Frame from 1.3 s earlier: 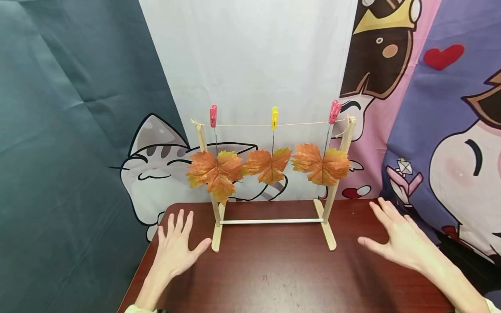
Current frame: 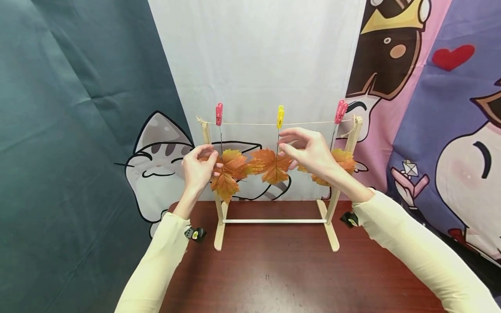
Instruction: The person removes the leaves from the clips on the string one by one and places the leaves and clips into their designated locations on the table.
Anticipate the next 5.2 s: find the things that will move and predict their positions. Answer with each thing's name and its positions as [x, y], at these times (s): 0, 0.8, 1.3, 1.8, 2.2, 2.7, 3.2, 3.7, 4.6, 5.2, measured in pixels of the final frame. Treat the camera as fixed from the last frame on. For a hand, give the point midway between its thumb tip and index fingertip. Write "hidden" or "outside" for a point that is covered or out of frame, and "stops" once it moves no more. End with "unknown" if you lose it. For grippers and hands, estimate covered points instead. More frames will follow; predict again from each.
orange maple leaf: [226, 172] [226, 172] [226, 172] [225, 172] [225, 172] [225, 172] [224, 173] [220, 180] [212, 201] [215, 217]
pink clothespin: [219, 114] [219, 114] [219, 114] [219, 114] [219, 114] [219, 113] [221, 106] [231, 107] [251, 124] [276, 148]
left hand: [215, 150] [219, 141] [221, 141] [221, 140] [220, 140] [220, 139] [218, 140] [213, 146] [209, 162] [215, 179]
right hand: [278, 141] [232, 110] [224, 106] [217, 106] [215, 107] [216, 107] [218, 99] [230, 97] [259, 120] [286, 147]

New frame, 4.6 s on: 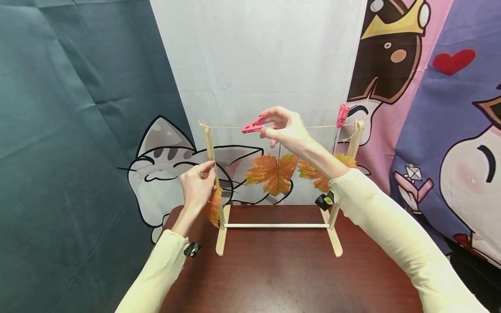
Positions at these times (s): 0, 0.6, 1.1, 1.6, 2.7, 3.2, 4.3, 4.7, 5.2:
orange maple leaf: [214, 204] [217, 220] [217, 233] [215, 241] [211, 264] [211, 272] [201, 277] stops
pink clothespin: [253, 127] [278, 151] [298, 174] [313, 194] [329, 232] [329, 245] [332, 266] [333, 269] [332, 271]
left hand: [211, 165] [217, 183] [219, 198] [221, 213] [222, 240] [224, 248] [230, 263] [230, 266] [230, 271]
right hand: [261, 123] [287, 150] [307, 175] [322, 197] [336, 236] [336, 249] [338, 270] [339, 273] [338, 274]

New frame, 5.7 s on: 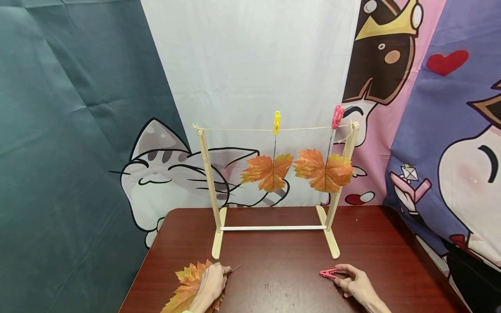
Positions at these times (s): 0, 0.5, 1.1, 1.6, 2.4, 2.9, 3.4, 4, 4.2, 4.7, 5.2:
orange maple leaf: [190, 287] [192, 287] [210, 297] stops
left hand: [227, 277] [227, 277] [229, 271] [243, 212] [261, 163] [269, 148] [272, 144] [276, 145] stops
right hand: [336, 277] [335, 278] [338, 265] [337, 213] [312, 159] [295, 123] [285, 113] [278, 112] stops

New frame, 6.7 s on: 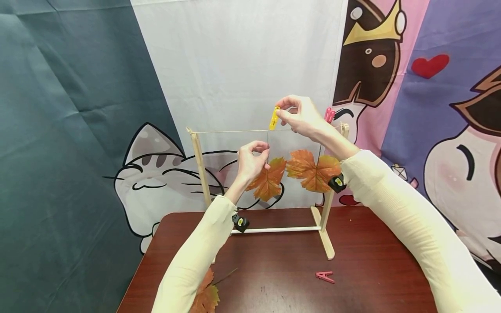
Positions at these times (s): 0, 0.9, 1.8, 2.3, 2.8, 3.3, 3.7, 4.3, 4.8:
orange maple leaf: [267, 180] [265, 190] [256, 206] [248, 217] [236, 229] [219, 246] [210, 257] [203, 270] [199, 278]
yellow clothespin: [275, 118] [284, 125] [299, 145] [308, 160] [315, 178] [324, 197] [327, 212] [330, 229] [331, 241]
left hand: [270, 149] [266, 157] [256, 170] [251, 179] [244, 192] [235, 210] [229, 223] [224, 238] [221, 249]
right hand: [276, 110] [287, 118] [307, 141] [317, 157] [325, 178] [334, 200] [336, 214] [340, 233] [342, 245]

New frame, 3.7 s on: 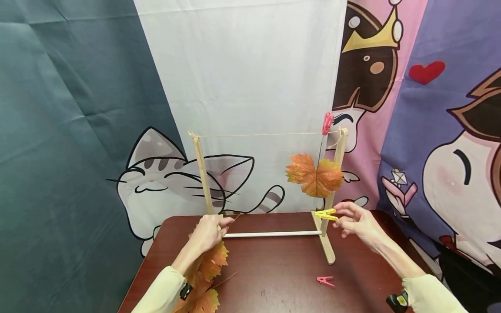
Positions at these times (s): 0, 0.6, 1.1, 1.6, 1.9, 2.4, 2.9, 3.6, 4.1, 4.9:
orange maple leaf: [210, 259] [205, 269] [201, 277] [198, 279] [198, 281] [194, 283] [191, 284] [188, 282] stops
yellow clothespin: [326, 215] [329, 232] [331, 244] [329, 255] [329, 262] [330, 272] [330, 279] [331, 287] [332, 291] [331, 292]
left hand: [229, 226] [224, 240] [221, 251] [221, 258] [222, 261] [223, 268] [222, 273] [223, 278] [225, 279] [225, 281]
right hand: [336, 217] [340, 236] [342, 249] [340, 261] [340, 269] [341, 280] [342, 286] [343, 295] [344, 298] [344, 300]

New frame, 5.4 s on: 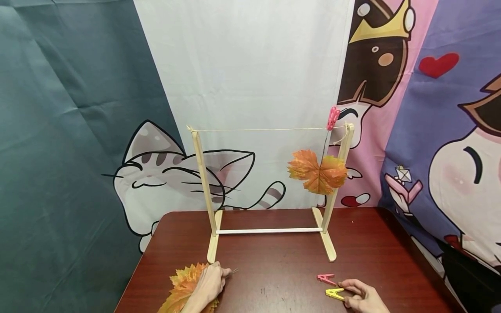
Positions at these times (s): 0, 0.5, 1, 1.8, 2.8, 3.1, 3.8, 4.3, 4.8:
left hand: [225, 281] [230, 271] [253, 225] [288, 172] [315, 151] [319, 149] [326, 146] stops
right hand: [344, 296] [347, 270] [354, 209] [358, 142] [346, 110] [343, 109] [337, 109] stops

